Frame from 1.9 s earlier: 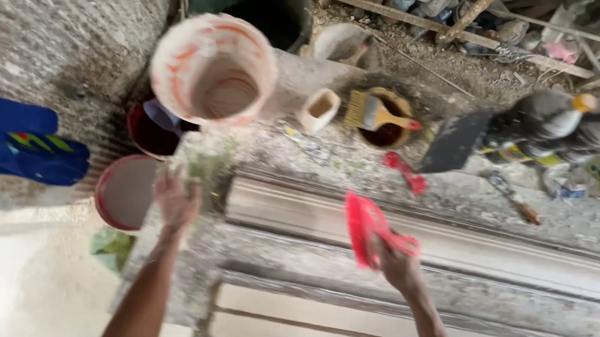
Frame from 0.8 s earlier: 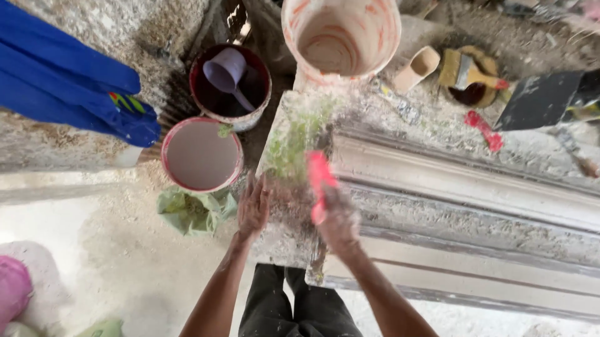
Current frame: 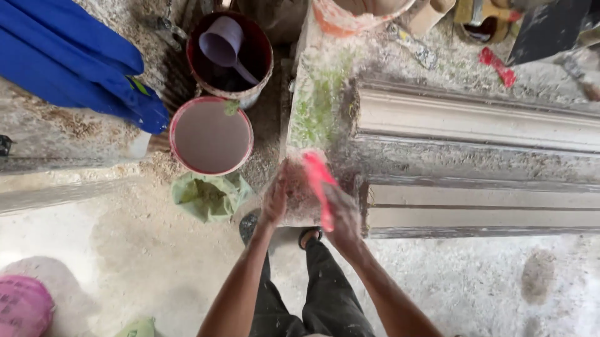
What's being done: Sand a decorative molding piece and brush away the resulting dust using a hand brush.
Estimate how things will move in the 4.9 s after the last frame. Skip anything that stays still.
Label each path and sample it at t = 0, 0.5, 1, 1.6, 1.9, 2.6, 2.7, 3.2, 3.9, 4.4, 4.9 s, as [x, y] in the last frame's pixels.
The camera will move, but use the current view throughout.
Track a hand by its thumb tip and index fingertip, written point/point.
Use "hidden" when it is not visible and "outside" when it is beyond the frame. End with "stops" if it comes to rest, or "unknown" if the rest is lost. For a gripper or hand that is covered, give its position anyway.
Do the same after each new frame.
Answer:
red hand brush: [319, 183] [252, 201] [393, 208] [338, 129] [548, 150] [457, 93] [544, 100] [543, 104] [580, 106] outside outside
small scraper with brown handle: [579, 79] [579, 79] [579, 79] [579, 79] [579, 79] [579, 79] [579, 79] [579, 79] [582, 59] [559, 64] [566, 62]
left hand: [283, 174]/[282, 160] [243, 191]/[250, 187] [189, 219]/[190, 231] [357, 198]/[351, 193] [379, 224]/[375, 216] [434, 166]/[427, 146] [435, 164]/[427, 144] [454, 157]/[451, 143] [580, 63]/[571, 56] [552, 74]/[552, 61] [500, 146]/[496, 141]
right hand: [323, 200]/[320, 179] [261, 216]/[267, 213] [399, 213]/[395, 202] [361, 139]/[359, 137] [544, 150]/[542, 148] [478, 89]/[463, 97] [539, 91]/[520, 97] [562, 102]/[560, 103] [594, 106]/[581, 103] outside outside

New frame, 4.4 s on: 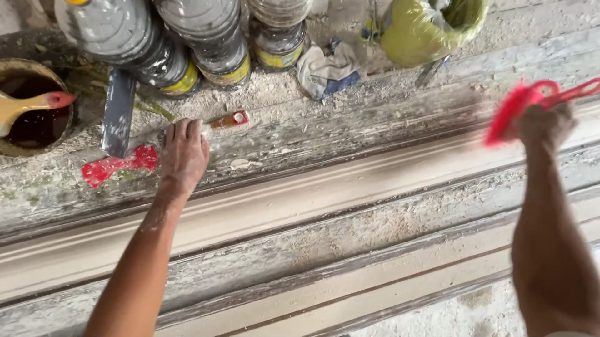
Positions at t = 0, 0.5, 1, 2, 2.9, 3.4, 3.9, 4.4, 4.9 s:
red hand brush: [525, 108] [367, 155] [84, 253] [367, 274] outside [387, 221] [394, 170] outside [382, 133]
small scraper with brown handle: [211, 124] [196, 127] stops
left hand: [206, 142]/[197, 125] [104, 296]/[85, 296] outside outside [287, 318]/[261, 312] [322, 310]/[283, 324] [363, 272]/[327, 274] [436, 220]/[404, 220] [436, 217]/[404, 216]
right hand: [525, 101]/[521, 108] [399, 167]/[390, 160] [141, 253]/[146, 249] [387, 294]/[391, 285] [572, 214]/[574, 217] [405, 203]/[405, 207] [441, 171]/[442, 170] outside [396, 119]/[397, 127]

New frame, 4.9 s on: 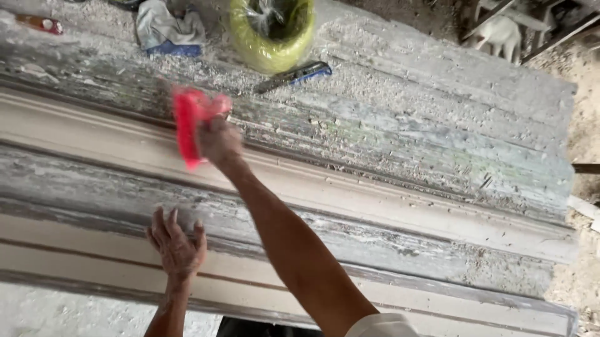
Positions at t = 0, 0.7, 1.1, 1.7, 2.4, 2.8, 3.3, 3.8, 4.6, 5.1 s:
red hand brush: [196, 122] [264, 134] [492, 208] [453, 224] [470, 256] [549, 262] [596, 278] [193, 275] [355, 295] outside
left hand: [200, 223]/[172, 208] [195, 223]/[171, 210] [272, 249]/[249, 240] [315, 247]/[291, 237] [307, 248]/[290, 239] [307, 246]/[287, 239] [296, 250]/[279, 236] outside/[123, 334] [272, 265]/[268, 270] [351, 270]/[343, 262]
right hand: [220, 118]/[217, 126] [311, 158]/[308, 150] [501, 212]/[494, 201] [460, 237]/[466, 228] [492, 273]/[488, 263] [556, 276]/[550, 275] [598, 289]/[599, 290] [219, 281]/[221, 281] [387, 309]/[387, 300] outside

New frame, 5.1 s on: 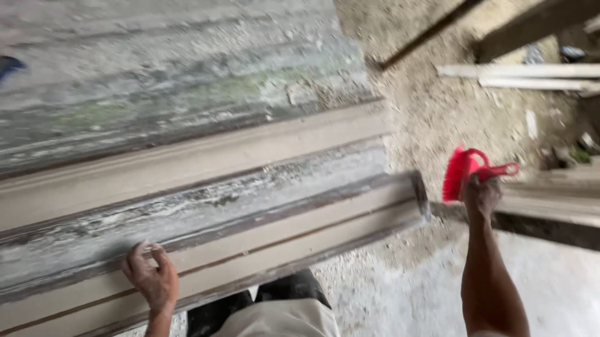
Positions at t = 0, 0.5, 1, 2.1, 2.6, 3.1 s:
red hand brush: [470, 173] [218, 89] [347, 51] [290, 111] [266, 151] [240, 194]
left hand: [156, 247]/[145, 243] [161, 231]/[134, 236] [158, 227]/[129, 235] [152, 227]/[128, 233] [160, 227]/[138, 229] outside
right hand: [463, 171]/[467, 174] [239, 82]/[240, 87] [360, 56]/[360, 53] [294, 140]/[296, 135] unknown

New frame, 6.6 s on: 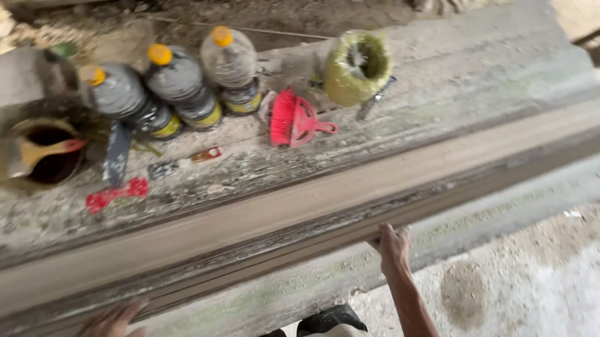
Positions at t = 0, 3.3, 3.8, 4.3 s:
red hand brush: [296, 120] [425, 255] outside outside
long flat mold with two plaster strips: [286, 251] [391, 191] stops
right hand: [381, 227]/[396, 223] [428, 260]/[429, 261] outside outside

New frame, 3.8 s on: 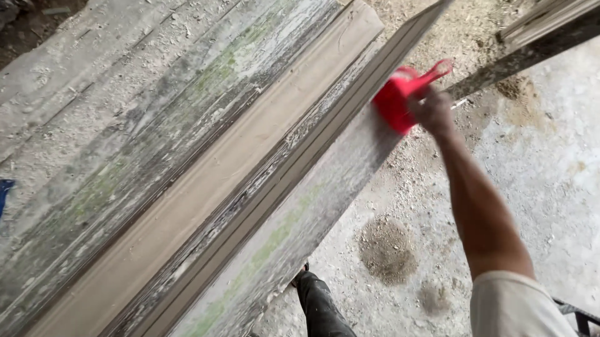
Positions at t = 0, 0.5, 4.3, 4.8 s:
red hand brush: [403, 96] [452, 98] outside outside
long flat mold with two plaster strips: [262, 208] [262, 208] outside outside
right hand: [410, 92]/[403, 81] [473, 102]/[476, 99] outside outside/[121, 331]

